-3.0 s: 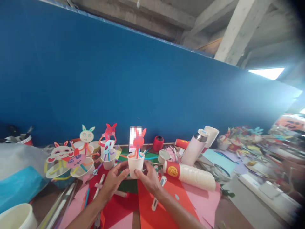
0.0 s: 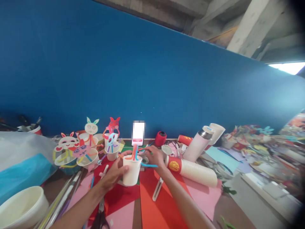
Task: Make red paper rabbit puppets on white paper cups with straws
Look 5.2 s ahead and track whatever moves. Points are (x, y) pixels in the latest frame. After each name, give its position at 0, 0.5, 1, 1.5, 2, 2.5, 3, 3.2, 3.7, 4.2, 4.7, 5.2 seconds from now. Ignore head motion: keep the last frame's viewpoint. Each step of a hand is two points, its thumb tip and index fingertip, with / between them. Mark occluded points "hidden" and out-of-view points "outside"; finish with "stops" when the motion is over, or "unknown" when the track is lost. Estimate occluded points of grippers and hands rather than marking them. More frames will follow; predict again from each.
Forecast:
white paper cup with red rabbit puppet and straws: (132, 168) (135, 180) (133, 174) (134, 173) (134, 173) (135, 173) (136, 173) (138, 173) (133, 183) (131, 185) stops
left hand: (130, 166)/(132, 152) (133, 178)/(138, 164) (132, 169)/(133, 161) (133, 170)/(132, 156) (134, 170)/(133, 159) (135, 172)/(134, 159) (137, 172)/(135, 159) (132, 170)/(135, 160) (133, 166)/(138, 155) (136, 166)/(138, 161) (136, 165)/(138, 160) (135, 167)/(134, 168)
right hand: (148, 151)/(145, 150) (145, 148)/(142, 147) (149, 147)/(149, 148) (149, 146)/(149, 150) (146, 148)/(147, 151) (145, 149)/(146, 151) (144, 149)/(145, 151) (145, 148)/(146, 151) (136, 155)/(138, 159) (135, 156)/(137, 160) stops

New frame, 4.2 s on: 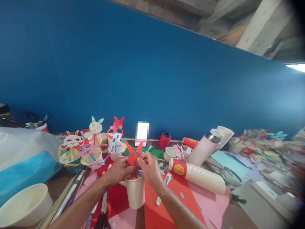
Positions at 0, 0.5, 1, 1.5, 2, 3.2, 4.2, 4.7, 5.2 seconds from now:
white paper cup with red rabbit puppet and straws: (135, 187) (134, 185) (133, 187) (133, 187) (132, 188) (131, 181) (135, 191) (133, 197) (134, 198)
left hand: (140, 167)/(142, 162) (140, 167)/(142, 162) (139, 168)/(138, 170) (139, 170)/(139, 169) (138, 167)/(137, 170) (136, 160)/(138, 161) (138, 170)/(142, 171) (136, 173)/(137, 177) (137, 171)/(139, 174)
right hand: (139, 157)/(141, 162) (141, 157)/(143, 161) (141, 158)/(142, 162) (141, 158)/(143, 163) (141, 159)/(143, 164) (144, 153)/(141, 157) (140, 163)/(140, 164) (140, 167)/(139, 167) (140, 168)/(138, 167)

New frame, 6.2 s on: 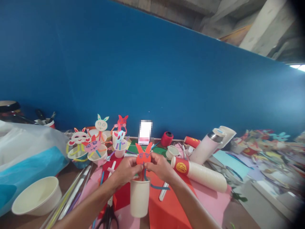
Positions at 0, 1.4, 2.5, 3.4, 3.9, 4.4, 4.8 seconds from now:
white paper cup with red rabbit puppet and straws: (140, 191) (133, 178) (137, 186) (136, 187) (138, 184) (136, 184) (138, 188)
left hand: (145, 167)/(148, 168) (137, 154)/(137, 157) (142, 162)/(143, 164) (143, 163)/(143, 165) (145, 164)/(145, 165) (143, 162)/(144, 164) (144, 165)/(143, 168)
right hand: (145, 165)/(144, 163) (147, 136)/(151, 138) (143, 160)/(142, 159) (143, 161)/(141, 160) (144, 160)/(142, 159) (143, 158)/(141, 158) (142, 161)/(141, 160)

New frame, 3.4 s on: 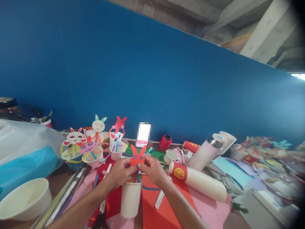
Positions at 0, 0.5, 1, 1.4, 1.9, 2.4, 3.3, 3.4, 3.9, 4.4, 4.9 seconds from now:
white paper cup with red rabbit puppet and straws: (131, 193) (132, 190) (131, 190) (133, 194) (135, 191) (133, 195) (132, 189) (133, 189) (136, 191) (149, 180) (145, 182)
left hand: (139, 167)/(139, 170) (141, 169)/(141, 169) (139, 167)/(140, 168) (140, 170)/(139, 173) (141, 170)/(143, 170) (139, 168)/(139, 171) (136, 165)/(137, 167) (137, 166)/(137, 167) (138, 168)/(138, 170) (135, 164)/(137, 165) (133, 153)/(136, 162)
right hand: (139, 165)/(137, 164) (140, 164)/(138, 163) (140, 162)/(138, 162) (138, 165)/(137, 164) (140, 164)/(138, 162) (138, 166)/(136, 164) (139, 165)/(140, 168) (138, 166)/(139, 168) (141, 167)/(140, 169) (151, 161)/(151, 164) (150, 160)/(147, 160)

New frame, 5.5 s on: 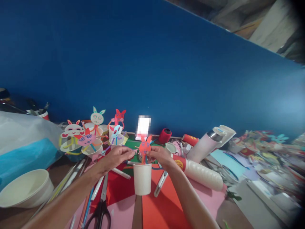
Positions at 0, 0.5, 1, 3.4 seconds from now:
white paper cup with red rabbit puppet and straws: (142, 174) (139, 177) (138, 176) (135, 162)
left hand: (136, 153)/(138, 156) (140, 172)/(141, 163) (140, 170)/(140, 166) (132, 156)/(131, 141)

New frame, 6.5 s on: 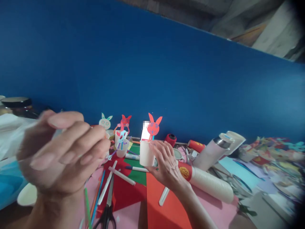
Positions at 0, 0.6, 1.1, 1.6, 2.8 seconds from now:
white paper cup with red rabbit puppet and straws: (147, 149) (143, 153) (151, 155) (152, 173) (151, 174)
left hand: (60, 116)/(63, 128) (115, 182)/(116, 190) (119, 183)/(121, 193) (124, 192)/(125, 202) (125, 192)/(126, 201)
right hand: (149, 163)/(149, 145) (144, 168)/(143, 149) (150, 171)/(151, 151) (155, 187)/(154, 169) (152, 189)/(153, 170)

